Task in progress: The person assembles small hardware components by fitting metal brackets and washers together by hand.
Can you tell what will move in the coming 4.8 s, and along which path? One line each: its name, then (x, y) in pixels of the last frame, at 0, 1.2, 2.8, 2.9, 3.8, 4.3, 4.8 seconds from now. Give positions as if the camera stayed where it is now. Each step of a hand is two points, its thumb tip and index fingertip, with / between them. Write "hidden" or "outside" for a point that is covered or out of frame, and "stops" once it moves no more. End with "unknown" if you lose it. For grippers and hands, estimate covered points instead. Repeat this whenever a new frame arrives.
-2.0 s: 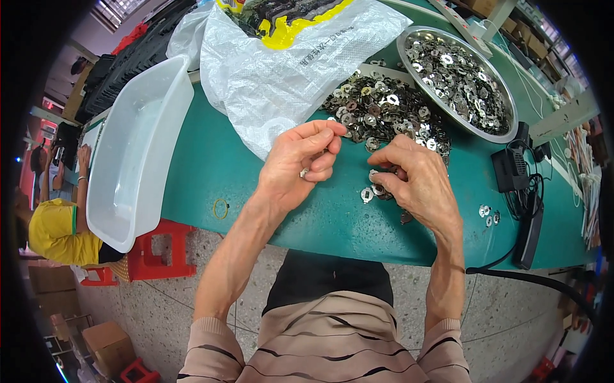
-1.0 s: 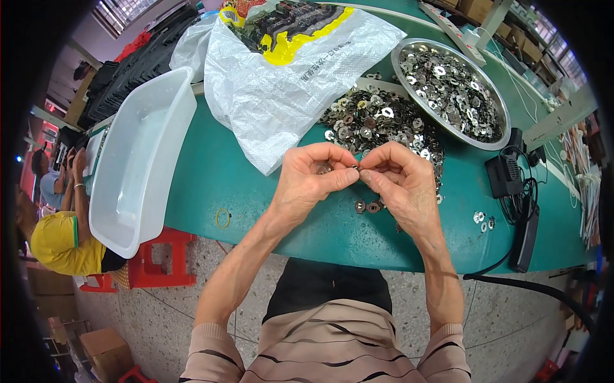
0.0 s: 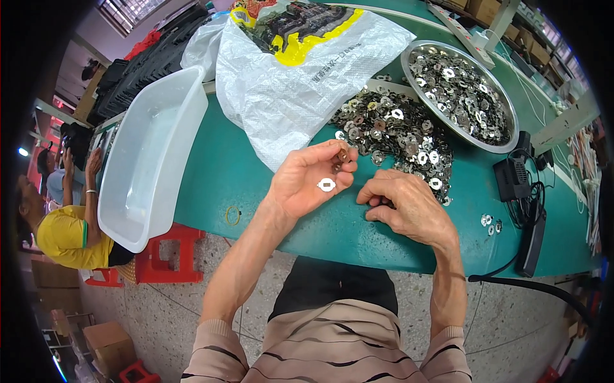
handful of metal washers: (330, 177) hidden (332, 169) (332, 168) (326, 165) (337, 166) (330, 170)
round metal washer: hidden hidden hidden hidden (359, 197) (375, 162) (348, 160)
left hand: (332, 144)/(342, 150) (353, 158)/(360, 156) (364, 172)/(361, 167) (364, 171)/(360, 167) (329, 140)/(338, 147) (358, 164)/(359, 160) (342, 152)/(346, 158)
right hand: (373, 214)/(374, 207) (364, 172)/(369, 164) (368, 187)/(376, 183) (369, 188)/(376, 183) (369, 202)/(368, 193) (385, 166)/(380, 164) (382, 199)/(382, 183)

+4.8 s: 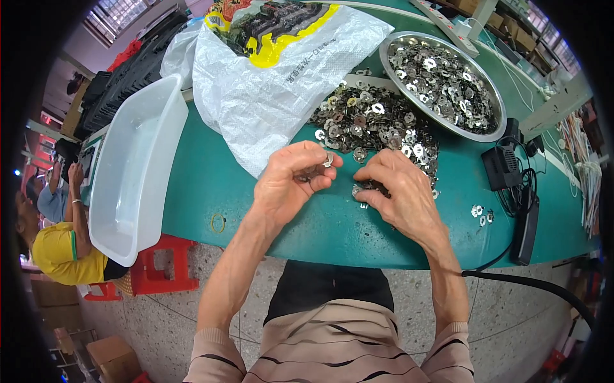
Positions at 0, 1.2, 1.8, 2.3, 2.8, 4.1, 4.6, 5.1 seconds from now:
handful of metal washers: (311, 171) (320, 167) (307, 178) (323, 168) (319, 183) (322, 169) (324, 167) (327, 170)
round metal washer: (357, 191) (348, 168) hidden hidden hidden hidden hidden hidden
round metal washer: hidden hidden (362, 187) (353, 172) (344, 169) hidden hidden hidden
round metal washer: hidden hidden hidden hidden hidden (365, 176) (352, 178) (357, 184)
left hand: (321, 152)/(326, 157) (346, 167)/(346, 161) (329, 154)/(331, 154) (348, 174)/(348, 163) (336, 160)/(341, 167) (348, 177)/(349, 165) (346, 172)/(346, 163) (352, 180)/(354, 163)
right hand: (367, 196)/(366, 181) (356, 177)/(358, 167) (367, 194)/(372, 188) (362, 179)/(363, 178) (365, 180)/(366, 175) (376, 170)/(371, 174) (363, 185)/(360, 187) (365, 179)/(362, 181)

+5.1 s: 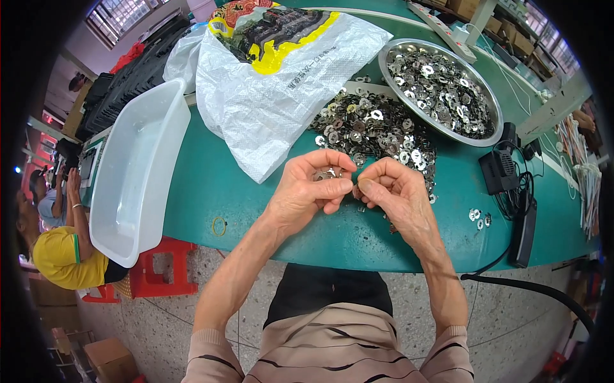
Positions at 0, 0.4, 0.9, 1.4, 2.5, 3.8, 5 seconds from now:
handful of metal washers: (327, 174) (332, 182) (316, 173) (324, 168) (305, 179) (331, 180) (315, 167)
round metal washer: hidden hidden hidden hidden (359, 194) (358, 184) (336, 163)
left hand: (351, 184)/(353, 168) (360, 195)/(360, 180) (338, 169)/(338, 163) (339, 170)/(347, 156) (319, 152)/(327, 148) (355, 186)/(356, 180) (336, 164)/(341, 158)
right hand: (364, 184)/(361, 185) (371, 176)/(364, 178) (389, 199)/(391, 183) (381, 197)/(383, 190) (367, 199)/(366, 193) (364, 190)/(364, 186) (366, 197)/(368, 187)

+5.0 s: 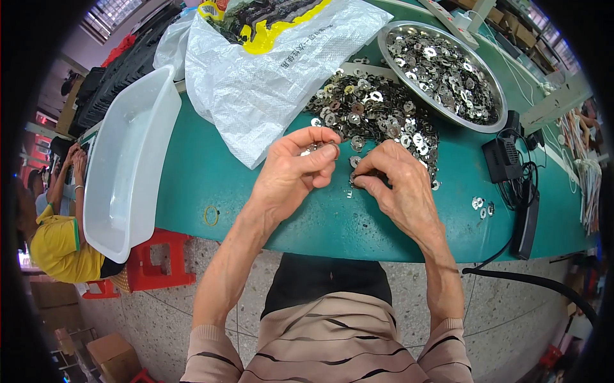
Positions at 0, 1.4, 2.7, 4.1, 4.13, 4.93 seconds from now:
handful of metal washers: (311, 151) (331, 169) (332, 172) (324, 161) (324, 161) (297, 163)
round metal washer: hidden (368, 165) (360, 173) (354, 163) (354, 163) hidden
left hand: (333, 147)/(339, 141) (359, 181)/(357, 175) (348, 173)/(347, 172) (348, 164)/(350, 161) (349, 165)/(350, 161) (313, 136)/(315, 138)
right hand: (364, 182)/(367, 172) (372, 162)/(371, 153) (367, 166)/(368, 159) (364, 169)/(364, 166) (363, 170)/(363, 166) (337, 191)/(342, 184)

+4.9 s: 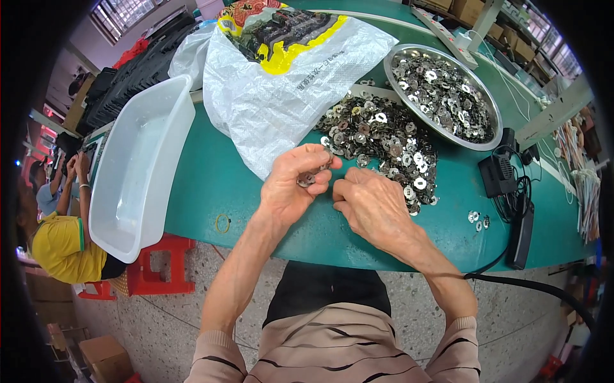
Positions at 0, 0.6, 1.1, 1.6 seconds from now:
handful of metal washers: (308, 177) (321, 160) (337, 158) (334, 148)
left hand: (324, 153)/(325, 154) (345, 137)/(349, 134) (365, 165)/(372, 157) (355, 154)/(358, 150)
right hand: (343, 205)/(348, 199) (368, 161)/(368, 161) (371, 160)/(368, 154) (370, 156)/(367, 156)

